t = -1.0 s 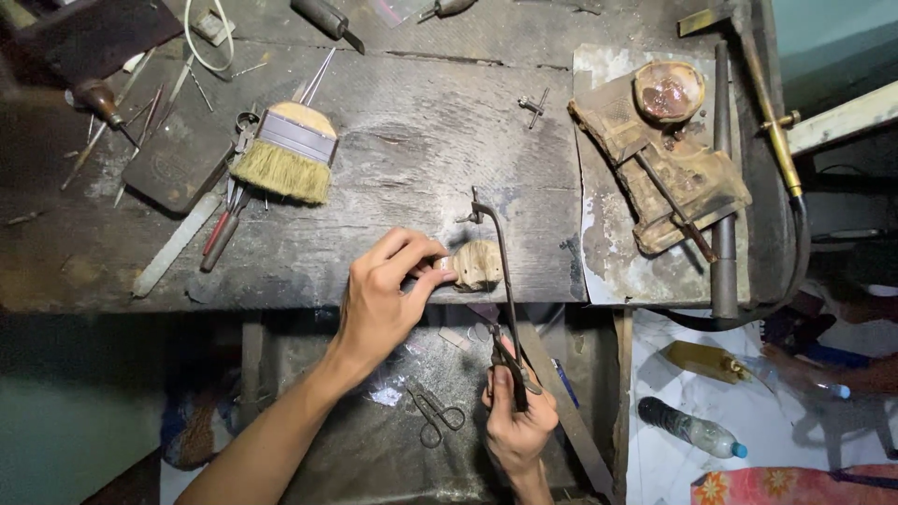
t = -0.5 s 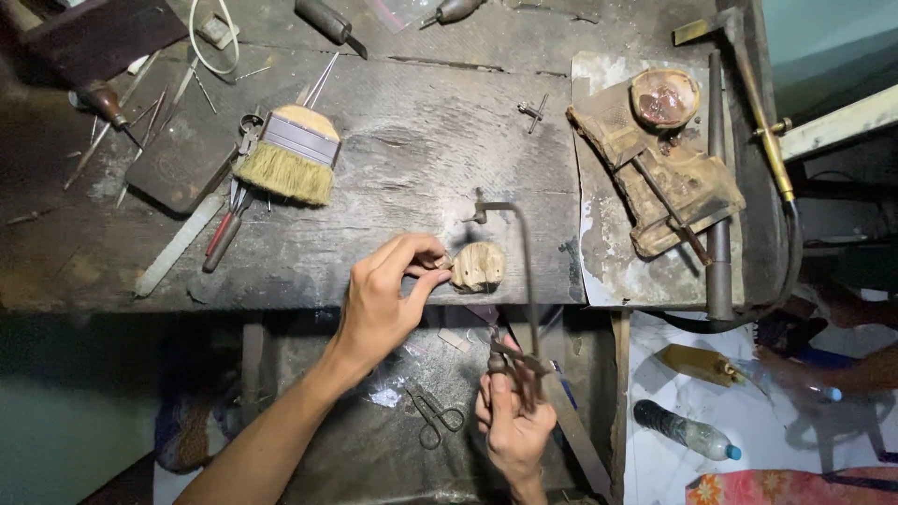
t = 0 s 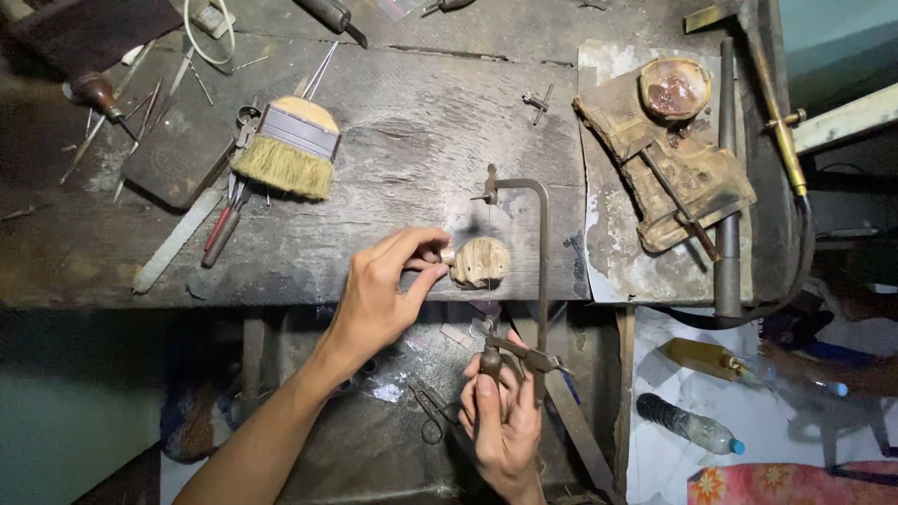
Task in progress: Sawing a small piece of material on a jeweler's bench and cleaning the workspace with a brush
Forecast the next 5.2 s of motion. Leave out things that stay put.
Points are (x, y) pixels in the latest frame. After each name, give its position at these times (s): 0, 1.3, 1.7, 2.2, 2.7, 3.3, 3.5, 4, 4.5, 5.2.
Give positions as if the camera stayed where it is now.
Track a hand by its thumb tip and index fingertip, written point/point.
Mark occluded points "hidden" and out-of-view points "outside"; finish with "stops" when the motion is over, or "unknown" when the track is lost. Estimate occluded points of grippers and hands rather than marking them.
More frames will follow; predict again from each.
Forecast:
jeweler's saw: (533, 288) (457, 274) (449, 279) (443, 280) (445, 276) (449, 289) (454, 305) (509, 289) (492, 280) (490, 277)
left hand: (447, 266)/(448, 241) (446, 266)/(442, 265) (437, 264)/(436, 273) (438, 259)/(435, 272) (439, 258)/(431, 275) (434, 263)/(433, 275) (434, 263)/(437, 270) (446, 263)/(446, 254) stops
right hand: (482, 382)/(511, 333) (469, 344)/(468, 313) (465, 347)/(467, 313) (464, 349)/(467, 315) (461, 349)/(467, 314) (467, 362)/(469, 326) (478, 399)/(473, 344) (474, 384)/(496, 340) (475, 355)/(478, 326) (469, 355)/(473, 327)

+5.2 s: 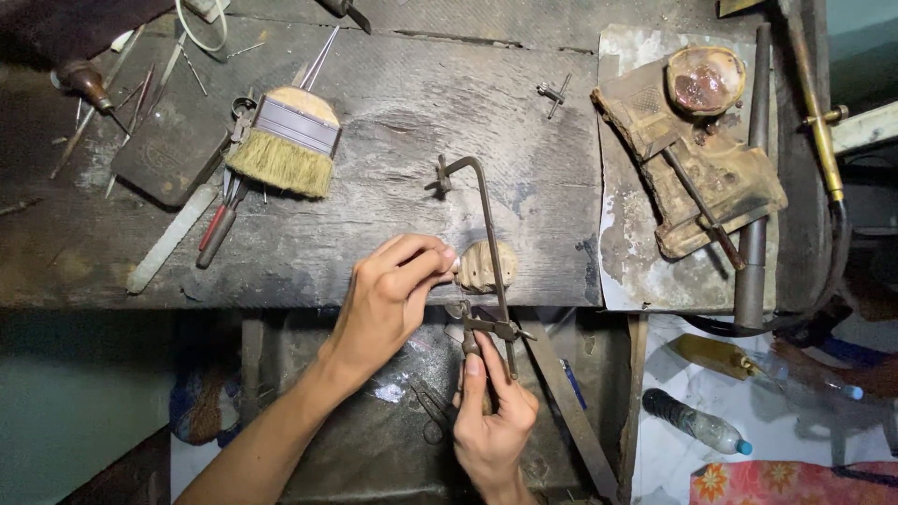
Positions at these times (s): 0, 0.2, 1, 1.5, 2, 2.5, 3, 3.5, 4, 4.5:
jeweler's saw: (495, 281) (496, 282) (461, 286) (471, 316) (459, 282) (467, 309) (492, 296) (495, 284) (492, 293) (487, 285)
right hand: (471, 362)/(476, 333) (469, 363)/(475, 333) (472, 369)/(478, 334) (476, 393)/(475, 374) (476, 371)/(475, 333) (478, 388)/(479, 363) (483, 384)/(488, 355) (476, 373)/(485, 344) (473, 383)/(485, 351) (470, 382)/(480, 349)

